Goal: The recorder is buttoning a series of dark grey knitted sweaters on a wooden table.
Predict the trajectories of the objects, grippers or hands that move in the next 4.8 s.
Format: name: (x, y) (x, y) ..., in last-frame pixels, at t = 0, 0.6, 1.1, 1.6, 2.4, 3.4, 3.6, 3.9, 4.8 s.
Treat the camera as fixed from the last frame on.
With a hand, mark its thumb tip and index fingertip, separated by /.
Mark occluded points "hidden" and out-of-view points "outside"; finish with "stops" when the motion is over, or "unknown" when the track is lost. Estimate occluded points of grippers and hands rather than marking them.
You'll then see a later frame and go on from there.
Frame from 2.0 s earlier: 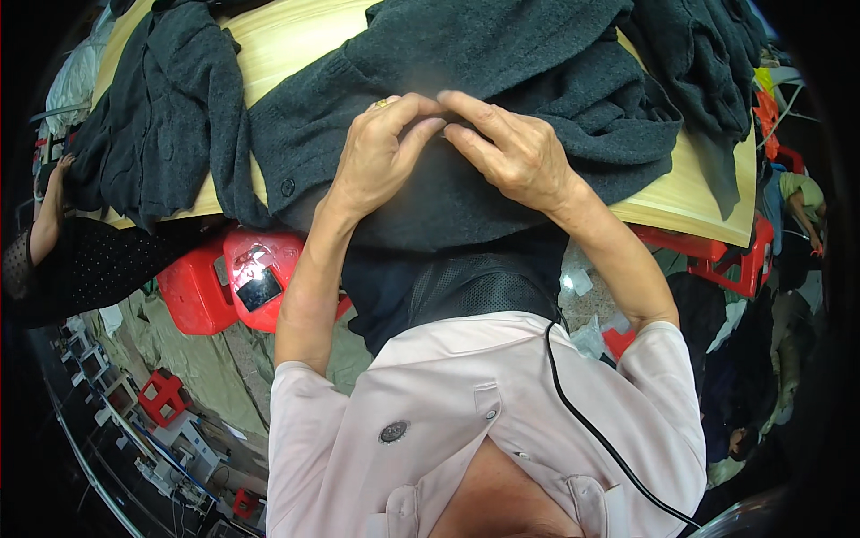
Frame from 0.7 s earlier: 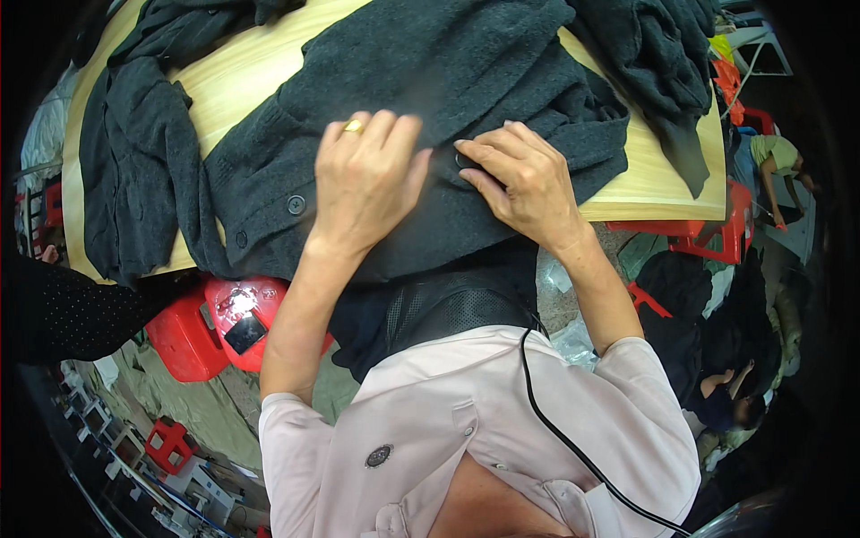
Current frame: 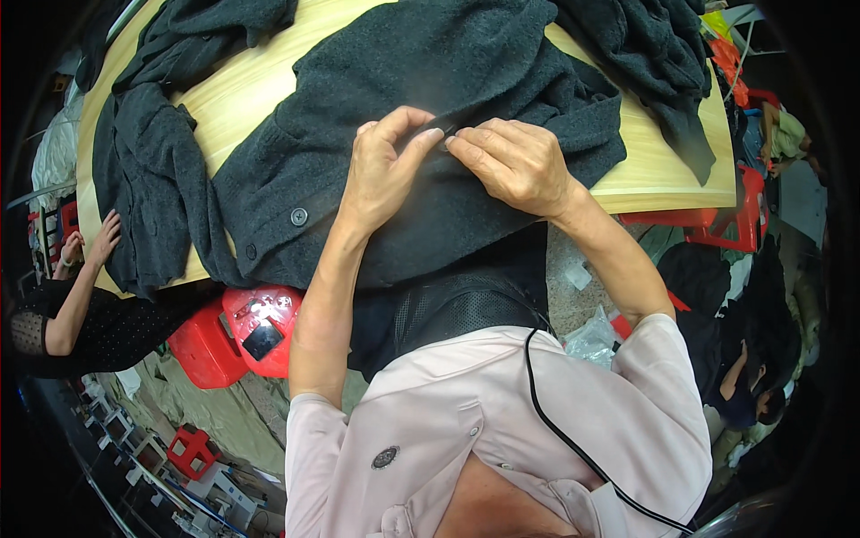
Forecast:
dark grey knitted cardigan: (430, 134) (409, 139) (402, 135) (399, 142) (389, 143) (400, 130) (403, 129) (410, 118) (208, 226)
left hand: (435, 133)/(431, 128) (434, 134)/(438, 127) (430, 132)/(436, 127) (450, 148)/(444, 128) (453, 156)/(445, 147) (433, 157)/(432, 140) (433, 156)/(436, 146) (434, 164)/(442, 147) (290, 263)/(274, 254)
right hand: (466, 153)/(458, 140) (472, 143)/(466, 129) (473, 148)/(467, 135) (469, 147)/(471, 138) (468, 153)/(464, 137) (461, 152)/(461, 151) (461, 154)/(462, 154) (465, 157)/(466, 147) (246, 202)/(229, 201)

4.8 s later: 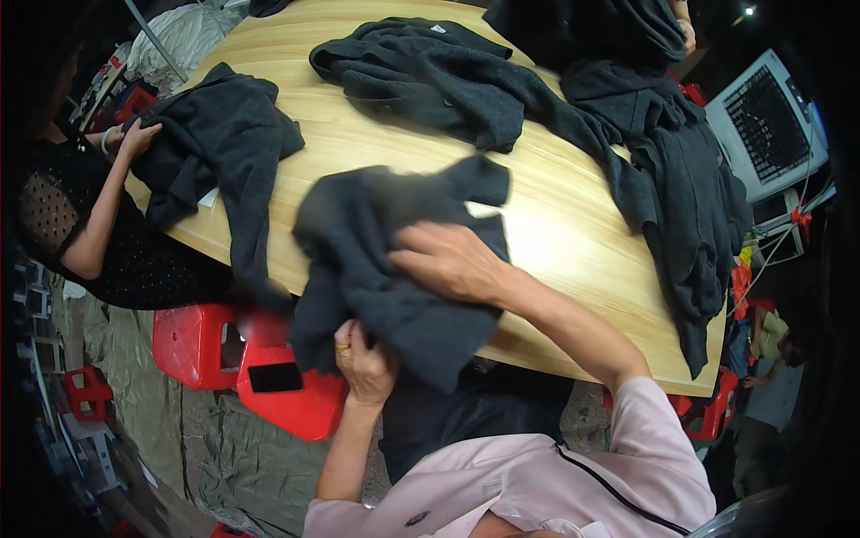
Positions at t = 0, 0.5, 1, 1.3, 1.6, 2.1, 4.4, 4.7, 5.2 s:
dark grey knitted cardigan: (396, 269) (281, 183) (240, 112) stops
dark grey knitted cardigan: (433, 81) (446, 85) (533, 251) (557, 283) (603, 300) (586, 310) (547, 279) (579, 305) (548, 299)
left hand: (391, 337)/(386, 322) (284, 211)/(272, 203) (484, 337)/(492, 273) (479, 341)/(503, 324) (467, 368)/(516, 324) (487, 359)/(524, 329) (453, 206)/(475, 182) (509, 264)/(535, 253) (561, 400)/(565, 383)
right hand: (410, 267)/(397, 256) (465, 147)/(473, 119) (534, 354)/(560, 315) (644, 334)/(663, 314) (721, 327)/(728, 309) (638, 296)/(645, 277) (686, 286)/(690, 261) (567, 402)/(582, 379) (602, 394)/(605, 391)

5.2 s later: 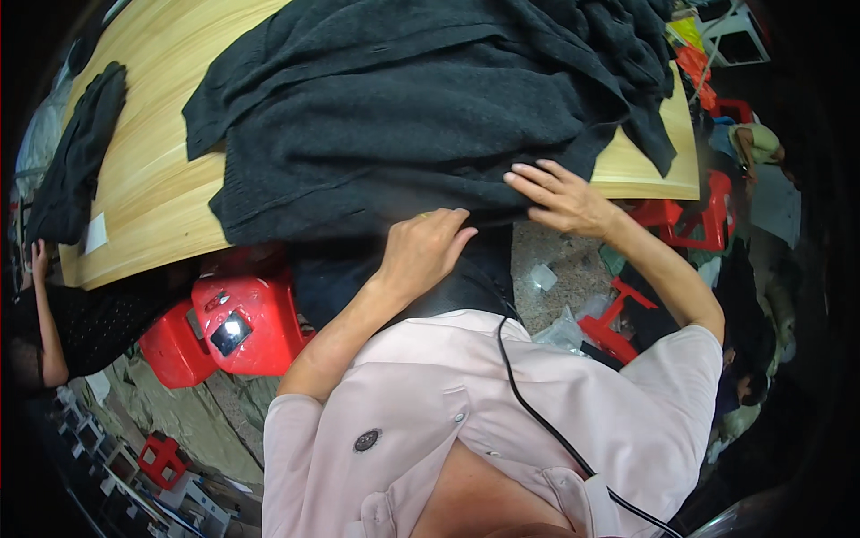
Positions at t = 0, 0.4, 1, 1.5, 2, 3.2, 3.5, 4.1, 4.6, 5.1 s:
dark grey knitted cardigan: (417, 128) (395, 125) (362, 91) (358, 118) (345, 113) (343, 119) (302, 145) (327, 146) (318, 158) (325, 160)
left hand: (473, 237)/(468, 215) (462, 245)/(460, 228) (310, 205)/(246, 215) (354, 227)/(314, 198) (264, 202)/(234, 214) (235, 170)/(234, 160) (233, 175)/(236, 161) (247, 202)/(241, 197) (250, 218)/(246, 211) (266, 227)/(258, 212)
right hand: (537, 216)/(537, 211) (569, 186)/(592, 178) (586, 118)/(607, 112) (524, 120)/(532, 98) (539, 104)/(567, 81) (514, 39)/(510, 30) (313, 116)/(294, 113) (264, 217)/(250, 210) (274, 211)/(261, 216) (273, 215)/(264, 212)

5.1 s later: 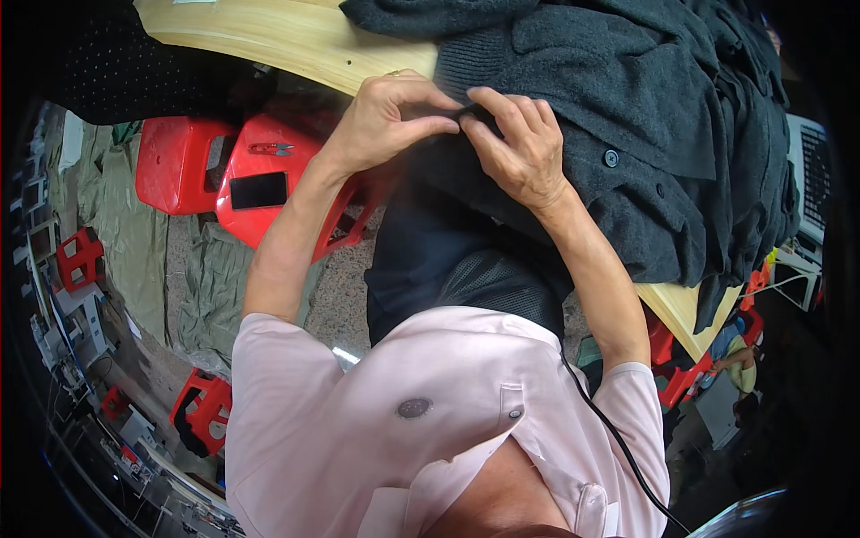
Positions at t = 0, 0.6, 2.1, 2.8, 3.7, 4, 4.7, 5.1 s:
left hand: (446, 129)/(454, 111) (441, 115)/(453, 102) (520, 117)/(515, 109) (522, 141)/(525, 125) (517, 127)/(526, 119) (512, 123)/(523, 118) (522, 134)/(525, 135) (502, 149)/(518, 141)
right hand: (472, 128)/(472, 120) (470, 135)/(475, 140) (538, 141)/(538, 129) (534, 144)/(540, 126) (536, 142)/(542, 117) (534, 136)/(543, 121) (543, 131)/(545, 123) (573, 149)/(571, 141)

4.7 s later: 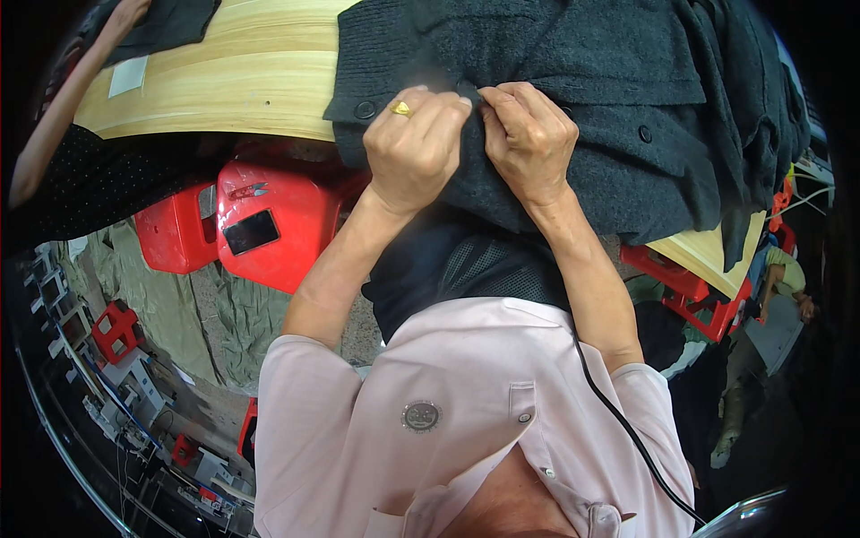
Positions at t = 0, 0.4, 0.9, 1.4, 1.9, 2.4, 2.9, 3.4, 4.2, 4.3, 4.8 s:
dark grey knitted cardigan: (517, 101) (531, 96) (547, 96) (573, 97) (579, 103) (559, 97) (553, 100) (547, 98) (601, 111) (601, 108) (609, 113)
left hand: (464, 114)/(467, 115) (450, 135)/(462, 124) (450, 141)/(446, 89) (453, 116)/(447, 90) (548, 94)/(555, 88) (547, 94)/(547, 85) (547, 134)/(556, 111) (540, 121)/(548, 111) (586, 111)/(606, 100) (606, 106)/(618, 101) (612, 108)/(609, 104)
right hand: (492, 101)/(488, 93) (530, 111)/(522, 104) (579, 142)/(581, 136) (571, 138)/(583, 133) (558, 128)/(558, 116) (567, 128)/(567, 119) (565, 130)/(575, 129) (564, 124)/(573, 137) (617, 151)/(629, 138) (620, 148)/(629, 136) (628, 143)/(631, 135)

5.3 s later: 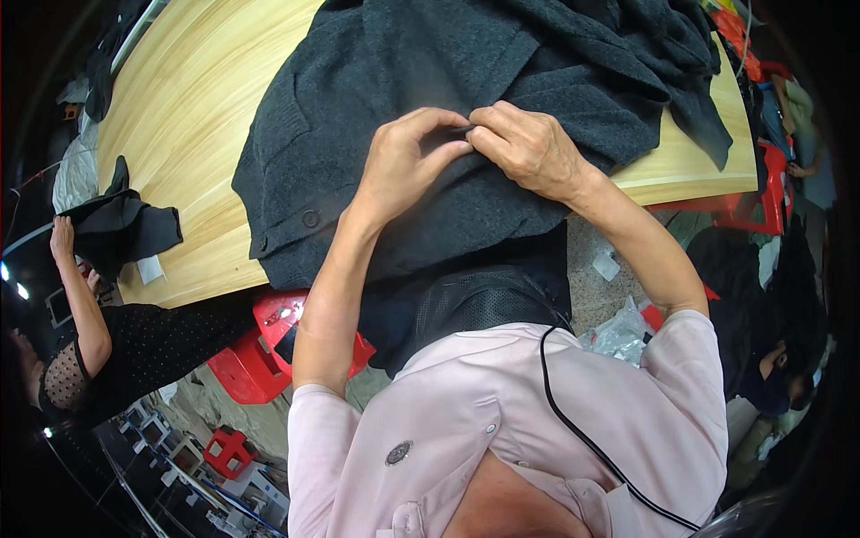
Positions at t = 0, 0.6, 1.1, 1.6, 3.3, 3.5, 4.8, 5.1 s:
dark grey knitted cardigan: (430, 128) (414, 147) (418, 141) (414, 133) (251, 182) (223, 172) (163, 254) (163, 254)
dark grey knitted cardigan: hidden hidden hidden hidden (326, 3) (401, 31) (374, 110) (371, 114)
left hand: (461, 140)/(457, 123) (466, 144)/(465, 128) (448, 133)/(455, 125) (438, 215)/(415, 155) (290, 211)/(244, 198) (199, 215)/(180, 209) (428, 151)/(393, 106) (262, 178)/(251, 158)
right hand: (479, 142)/(480, 135) (489, 136)/(477, 114) (479, 121)/(488, 126) (506, 159)/(511, 122) (415, 9)/outside (468, 114)/(463, 49) (482, 107)/(467, 88) (593, 166)/(570, 92)

